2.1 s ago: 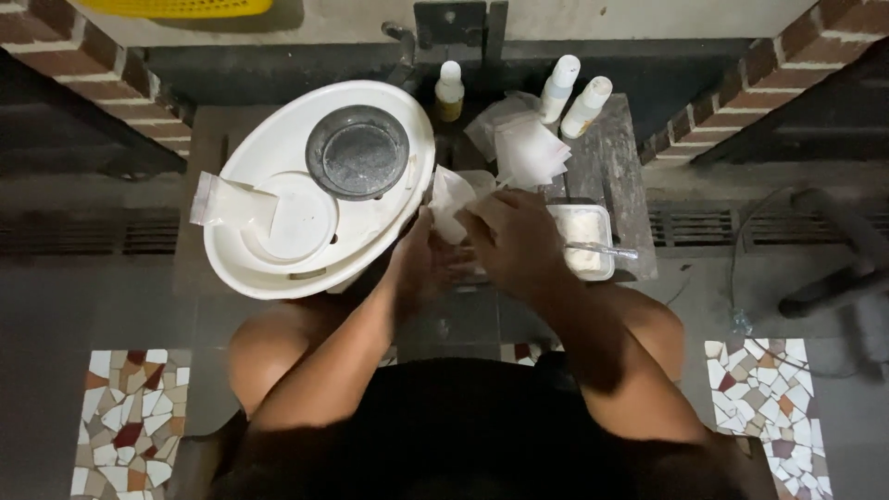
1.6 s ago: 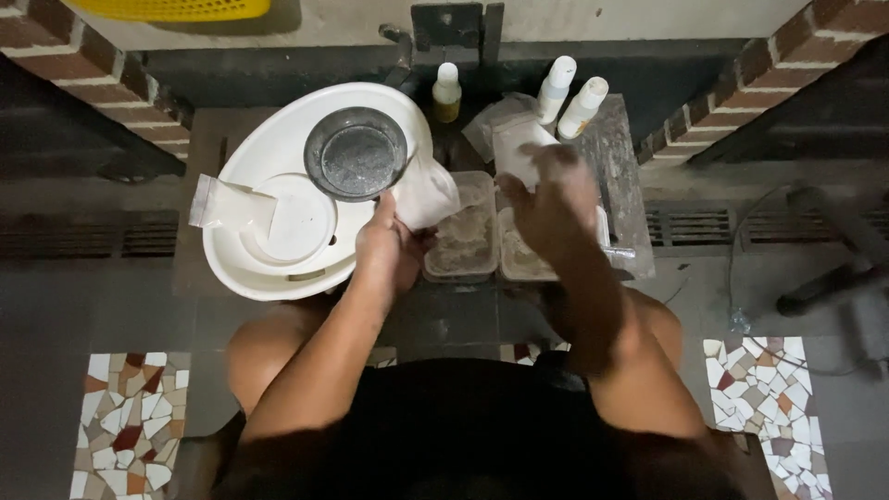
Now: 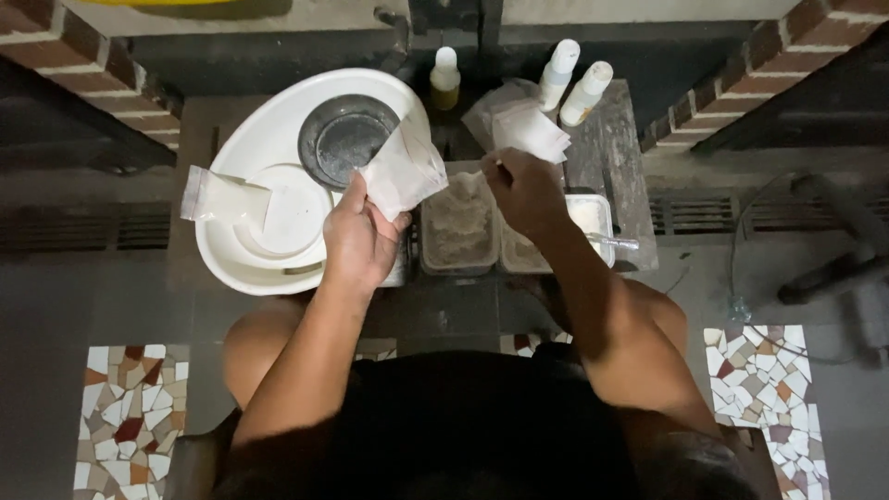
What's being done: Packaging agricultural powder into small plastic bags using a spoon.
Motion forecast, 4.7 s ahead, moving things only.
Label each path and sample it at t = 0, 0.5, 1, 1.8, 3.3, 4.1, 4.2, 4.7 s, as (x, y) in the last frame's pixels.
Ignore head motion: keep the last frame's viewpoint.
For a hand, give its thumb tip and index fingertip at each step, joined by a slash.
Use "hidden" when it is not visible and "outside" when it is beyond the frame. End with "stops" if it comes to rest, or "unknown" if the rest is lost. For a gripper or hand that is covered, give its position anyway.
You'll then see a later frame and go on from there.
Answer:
small translucent plastic bag: (404, 168) (405, 172) (403, 175) (418, 185) (399, 167) stops
white plastic spoon: (482, 175) (483, 172) (489, 168) (525, 154) (490, 175) stops
right hand: (488, 161)/(490, 162) (491, 157)/(491, 158) (512, 149)/(507, 152) (605, 121)/(591, 139) (519, 162)/(510, 167) (491, 162)/(495, 161) (494, 161)/(496, 161) (499, 164)/(503, 163)

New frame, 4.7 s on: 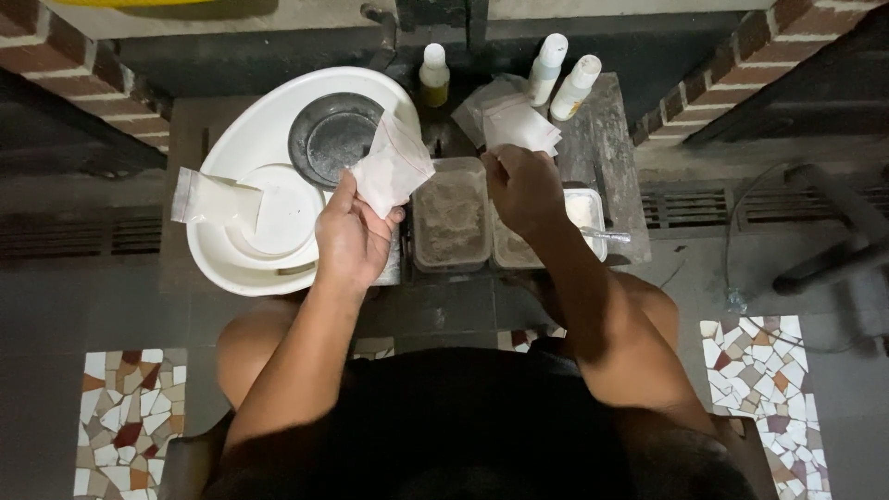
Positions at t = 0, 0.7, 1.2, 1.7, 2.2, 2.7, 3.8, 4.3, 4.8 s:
small translucent plastic bag: (392, 167) (395, 166) (397, 168) (397, 169) (397, 168) (408, 177) (422, 183) (384, 165) (387, 168)
white plastic spoon: (481, 168) (482, 169) (484, 165) (478, 169) (485, 163) (531, 138) (483, 168) (472, 175) (480, 165)
left hand: (344, 172)/(379, 165) (348, 173)/(381, 167) (347, 173)/(382, 168) (348, 173)/(382, 168) (346, 172)/(381, 169) (350, 175)/(388, 172) (366, 175)/(404, 176) (334, 167)/(367, 166) (334, 168)/(372, 164)
right hand: (489, 159)/(493, 158) (494, 152)/(496, 153) (500, 152)/(501, 150) (484, 157)/(485, 154) (504, 146)/(503, 144) (603, 107)/(580, 120) (528, 154)/(517, 162) (485, 164)/(482, 164) (490, 155)/(490, 156)

